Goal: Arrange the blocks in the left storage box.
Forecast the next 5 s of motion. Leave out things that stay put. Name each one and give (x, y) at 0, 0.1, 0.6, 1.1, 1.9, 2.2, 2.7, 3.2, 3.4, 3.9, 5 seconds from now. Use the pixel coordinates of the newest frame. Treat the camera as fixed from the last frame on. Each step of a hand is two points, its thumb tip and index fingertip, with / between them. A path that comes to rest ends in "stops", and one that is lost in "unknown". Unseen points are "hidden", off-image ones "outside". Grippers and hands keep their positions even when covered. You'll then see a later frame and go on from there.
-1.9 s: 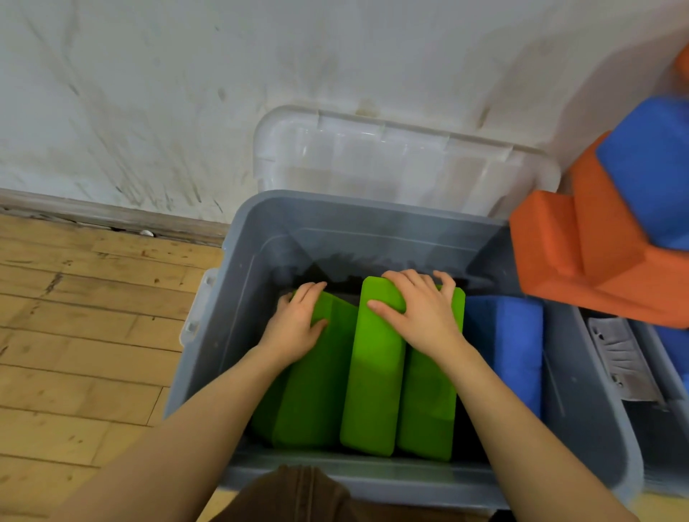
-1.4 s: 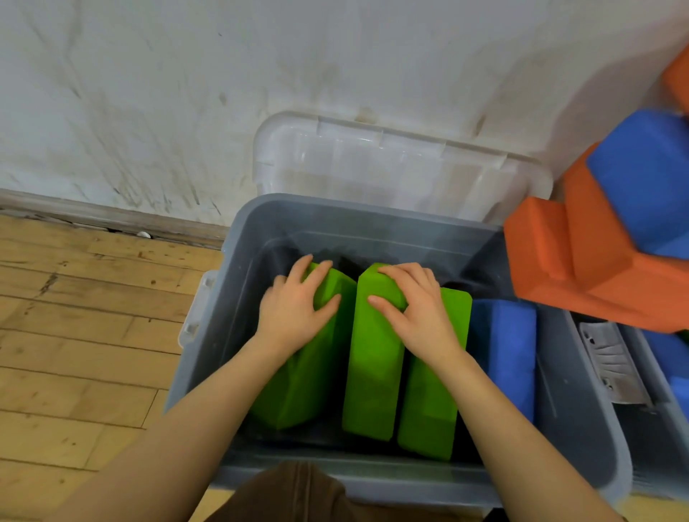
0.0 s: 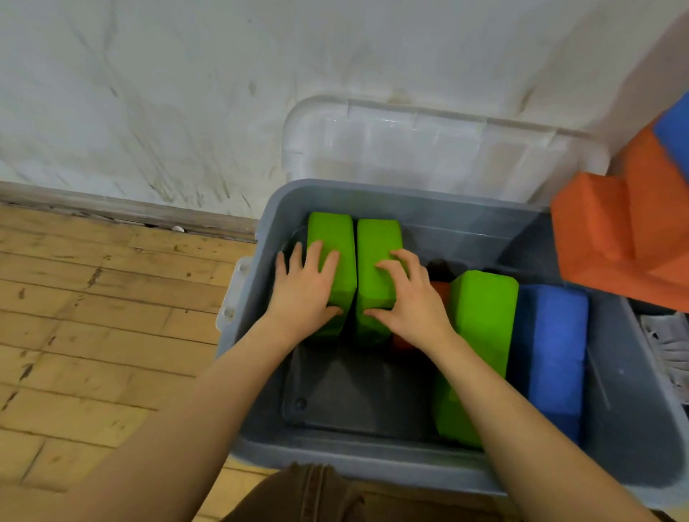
green foam block: (329, 269) (329, 273) (324, 262) (315, 261) (320, 248) stops
green foam block: (378, 274) (378, 273) (369, 263) (361, 263) (367, 252) stops
green foam block: (478, 350) (478, 350) (478, 350) (478, 350) (478, 350) (535, 353) (548, 369) outside outside (248, 511) (269, 367)
blue foam block: (551, 355) (551, 355) (551, 355) (551, 355) (551, 355) (549, 368) (551, 368) (672, 342) outside (413, 384) (355, 370)
left hand: (344, 303)/(335, 241) (353, 313)/(345, 237) (338, 297)/(338, 230) (328, 300)/(331, 241) (491, 299)/(486, 243) (485, 304)/(471, 260) (478, 332)/(472, 271) (521, 333)/(514, 242) (531, 340)/(509, 221) (319, 353)/(308, 243) (311, 310)/(314, 263)
right hand: (364, 316)/(378, 263) (363, 311)/(373, 246) (354, 301)/(363, 248) (342, 305)/(353, 252) (515, 312)/(527, 281) (522, 318)/(541, 279) (511, 312)/(520, 272) (561, 322)/(597, 270) (571, 329)/(614, 264) (353, 325)/(389, 270) (352, 318)/(371, 286)

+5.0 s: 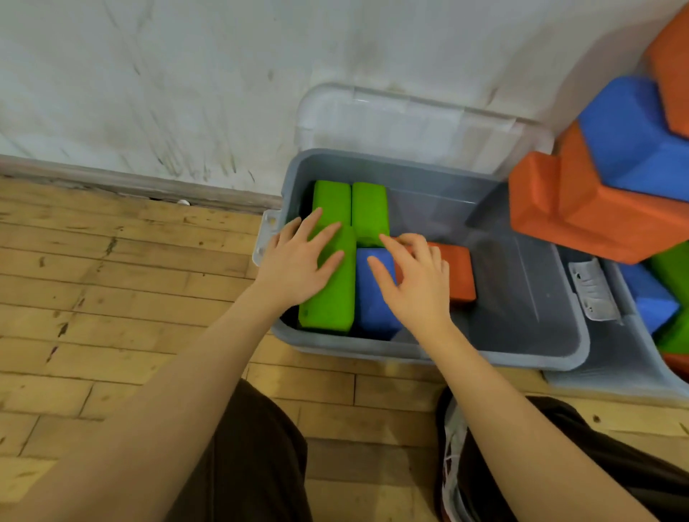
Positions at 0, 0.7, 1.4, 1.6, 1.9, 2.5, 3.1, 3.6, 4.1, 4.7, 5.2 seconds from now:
orange foam block: (446, 272) (446, 272) (446, 272) (446, 272) (446, 272) (446, 272) (427, 269) (433, 262) (414, 260) (406, 232) (412, 239)
left hand: (343, 252)/(338, 221) (348, 242)/(336, 227) (350, 251)/(340, 225) (347, 251)/(340, 224) (347, 259)/(344, 230) (341, 267)/(339, 240) (391, 250)/(384, 224) (386, 247)/(384, 219) (414, 251)/(399, 238) (400, 251)/(395, 241) (402, 240)/(395, 228)
right hand: (373, 256)/(383, 236) (363, 257)/(362, 232) (367, 252)/(365, 229) (367, 258)/(387, 230) (357, 282)/(385, 248) (363, 271)/(373, 246) (400, 283)/(396, 255) (401, 269)/(396, 244) (423, 258)/(427, 225) (410, 264)/(414, 239) (441, 231)/(445, 201)

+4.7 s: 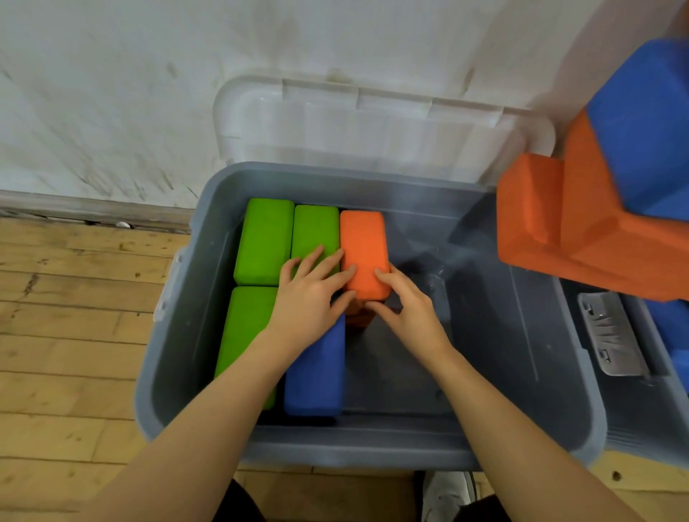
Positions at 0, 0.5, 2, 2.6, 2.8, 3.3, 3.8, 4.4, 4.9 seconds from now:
orange foam block: (364, 264) (374, 279) stops
orange foam block: hidden outside hidden outside (647, 24) outside (203, 134) (169, 317) (244, 316)
orange foam block: hidden outside outside outside outside outside (521, 23) (338, 275) (429, 259)
right hand: (368, 306)/(373, 272) (394, 274)/(402, 232) unknown

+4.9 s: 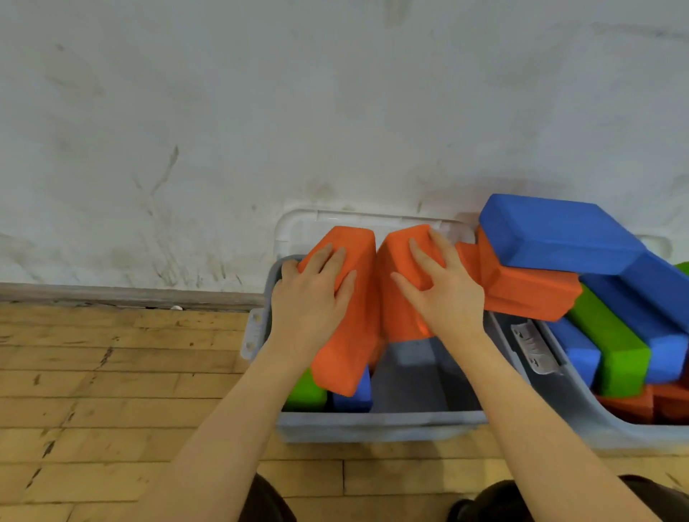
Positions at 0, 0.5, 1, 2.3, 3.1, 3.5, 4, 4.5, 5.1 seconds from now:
orange foam block: (342, 307) (405, 333) (405, 335) (391, 369) stops
orange foam block: (412, 282) (465, 328) (461, 340) (437, 362) (421, 370) stops
blue foam block: (560, 235) (560, 235) (560, 235) (560, 235) (560, 235) (560, 235) (572, 234) (573, 203) (471, 206)
orange foam block: (527, 280) (527, 280) (527, 280) (527, 280) (527, 280) (527, 280) (527, 280) (527, 280) (541, 256)
left hand: (350, 271)/(338, 254) (412, 305)/(398, 291) (434, 335)/(414, 306) (390, 385)/(384, 377) (387, 380)/(387, 358) (438, 306)/(429, 289) (531, 250)/(521, 211) (550, 226)/(540, 195) (473, 238)/(476, 223)
right hand: (394, 275)/(409, 244) (453, 313)/(467, 288) (451, 317)/(467, 295) (427, 345)/(435, 324) (406, 361)/(411, 336) (479, 299)/(484, 271) (554, 256)/(566, 223) (547, 235)/(563, 207) (500, 274)/(510, 248)

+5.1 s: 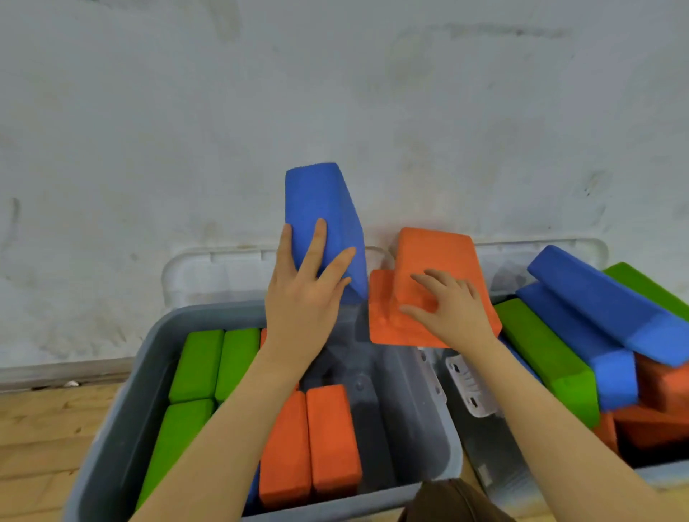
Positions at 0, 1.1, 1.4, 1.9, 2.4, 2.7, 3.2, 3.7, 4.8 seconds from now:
blue foam block: (324, 229) (182, 317) (158, 363) (167, 369) (179, 354) (264, 307) (292, 309) (311, 314) (316, 354)
orange foam block: (441, 278) (251, 311) (217, 347) (212, 343) (219, 329) (312, 292) (344, 295) (361, 305) (349, 344)
left hand: (339, 268)/(341, 249) (195, 321)/(186, 292) (163, 353)/(159, 322) (178, 359)/(155, 319) (194, 359)/(184, 295) (283, 320)/(260, 264) (319, 330)/(300, 285) (331, 331)/(316, 285) (323, 376)/(323, 361)
right hand: (400, 304)/(413, 272) (246, 309)/(260, 242) (213, 336)/(222, 272) (213, 382)/(215, 288) (237, 350)/(238, 297) (319, 304)/(328, 262) (336, 303)/(345, 256) (350, 311)/(359, 271) (341, 366)/(346, 345)

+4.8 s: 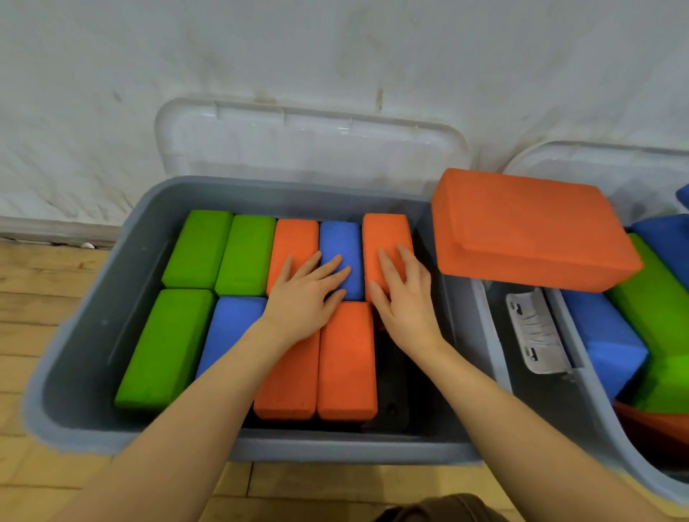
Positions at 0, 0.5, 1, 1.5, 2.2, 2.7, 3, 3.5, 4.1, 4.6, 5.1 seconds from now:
orange foam block: (388, 256) (393, 273) stops
orange foam block: (533, 229) (533, 229) (544, 229) (545, 161) (388, 317) (421, 328) (414, 356) (408, 352) (400, 359) (401, 368) (401, 368)
left hand: (346, 289)/(349, 270) (365, 267)/(363, 244) (490, 260)/(472, 199) (503, 218)/(502, 143) (394, 332)/(393, 242) (422, 359)/(409, 288) (403, 411)/(401, 384) (360, 341)/(360, 306) (356, 361)/(361, 312) (353, 284)/(345, 261) (354, 288)/(350, 260)
right hand: (372, 281)/(381, 256) (405, 262)/(410, 231) (501, 262)/(516, 221) (502, 225)/(540, 173) (386, 351)/(452, 246) (426, 380)/(461, 296) (427, 427)/(443, 391) (376, 354)/(411, 295) (374, 359)/(394, 314) (377, 295)/(381, 269) (378, 291)/(381, 258)

